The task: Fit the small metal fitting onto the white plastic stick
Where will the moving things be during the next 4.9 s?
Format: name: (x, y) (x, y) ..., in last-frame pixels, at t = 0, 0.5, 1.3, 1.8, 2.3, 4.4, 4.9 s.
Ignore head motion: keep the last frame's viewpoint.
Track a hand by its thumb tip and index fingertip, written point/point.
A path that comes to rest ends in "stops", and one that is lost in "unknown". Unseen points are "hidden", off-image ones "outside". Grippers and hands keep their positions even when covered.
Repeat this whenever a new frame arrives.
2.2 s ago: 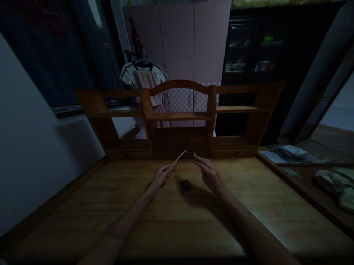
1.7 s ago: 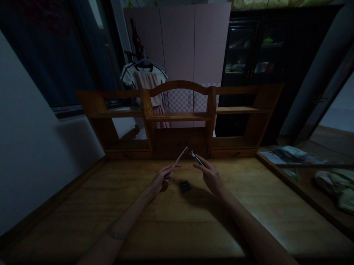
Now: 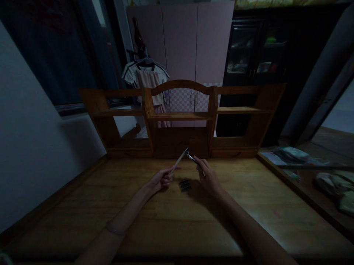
white plastic toothbrush: (177, 163) (184, 168) (183, 164) (184, 164) (185, 166) (183, 173) (179, 166)
metal razor handle fitting: (195, 160) (203, 166) (203, 164) (204, 164) (203, 164) (95, 245) (120, 203)
left hand: (173, 168)/(180, 168) (179, 174)/(185, 176) (178, 171)/(183, 171) (178, 172)/(184, 172) (178, 172)/(184, 172) (181, 172)/(181, 178) unknown
right hand: (200, 167)/(195, 157) (202, 168)/(201, 171) (203, 168)/(204, 171) (204, 167)/(204, 171) (204, 167)/(205, 171) (120, 244)/(113, 239) (141, 206)/(131, 200)

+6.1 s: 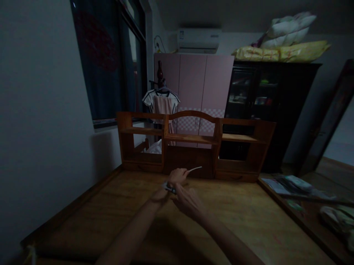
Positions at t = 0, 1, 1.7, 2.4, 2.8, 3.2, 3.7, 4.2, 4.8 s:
white plastic toothbrush: (191, 170) (197, 185) (195, 181) (196, 184) (198, 186) (199, 189) stops
metal razor handle fitting: (171, 189) (212, 182) (212, 184) (214, 188) (214, 187) (212, 190) stops
left hand: (189, 173)/(188, 176) (193, 188)/(195, 189) (191, 187)/(192, 188) (192, 189)/(193, 193) (193, 190)/(194, 196) (195, 192)/(195, 197) (196, 194)/(196, 198) stops
right hand: (177, 197)/(174, 190) (213, 184)/(215, 191) (212, 186)/(214, 192) (212, 188)/(212, 192) (212, 188)/(210, 189) (209, 192)/(212, 199) stops

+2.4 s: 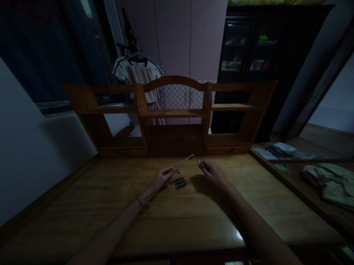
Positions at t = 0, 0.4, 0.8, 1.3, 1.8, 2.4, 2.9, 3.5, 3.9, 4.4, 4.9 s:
white plastic toothbrush: (182, 163) (184, 166) stops
left hand: (176, 170)/(179, 173) (177, 171)/(180, 176) (179, 172)/(181, 177) stops
right hand: (201, 166)/(201, 169) (201, 166)/(198, 167) (197, 170)/(201, 177) stops

